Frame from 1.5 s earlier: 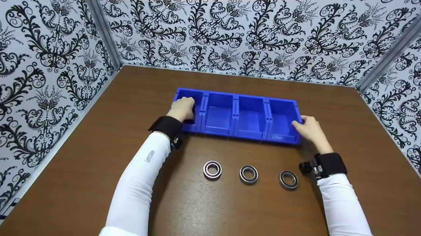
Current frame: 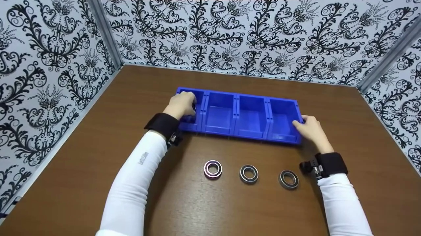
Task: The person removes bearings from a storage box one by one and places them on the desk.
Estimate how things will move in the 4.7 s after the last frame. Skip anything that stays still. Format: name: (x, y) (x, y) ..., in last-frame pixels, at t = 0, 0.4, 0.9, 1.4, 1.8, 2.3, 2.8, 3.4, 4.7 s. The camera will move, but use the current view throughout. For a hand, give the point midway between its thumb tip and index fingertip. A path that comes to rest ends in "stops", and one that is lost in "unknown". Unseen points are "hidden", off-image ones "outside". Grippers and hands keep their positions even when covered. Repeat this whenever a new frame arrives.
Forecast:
metal ball bearing: (193, 107) (192, 106) (193, 105) (193, 103) (193, 102) (193, 101) (193, 101) (192, 104) (186, 113)

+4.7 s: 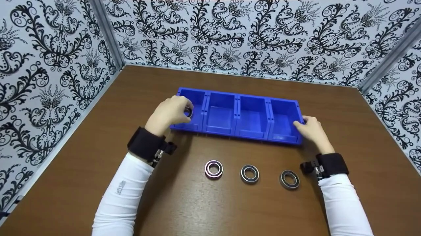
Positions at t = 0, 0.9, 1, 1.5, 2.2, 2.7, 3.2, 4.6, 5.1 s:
metal ball bearing: (187, 113) (185, 119) (186, 119) (184, 125) (184, 132) (184, 138) (183, 144) (182, 154) (182, 157)
left hand: (191, 117) (189, 124) (189, 125) (186, 130) (187, 138) (187, 144) (187, 151) (185, 160) (184, 162)

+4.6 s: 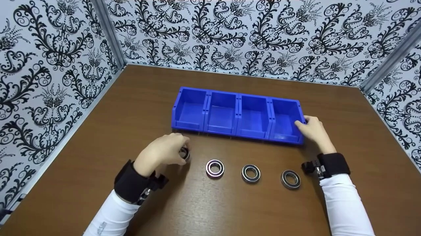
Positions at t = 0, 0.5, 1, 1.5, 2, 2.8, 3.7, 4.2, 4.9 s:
metal ball bearing: (184, 153) (183, 156) (181, 159) (181, 160) (180, 161) (180, 162) (180, 162) (180, 162) hidden
left hand: (186, 159) (185, 162) (183, 165) stops

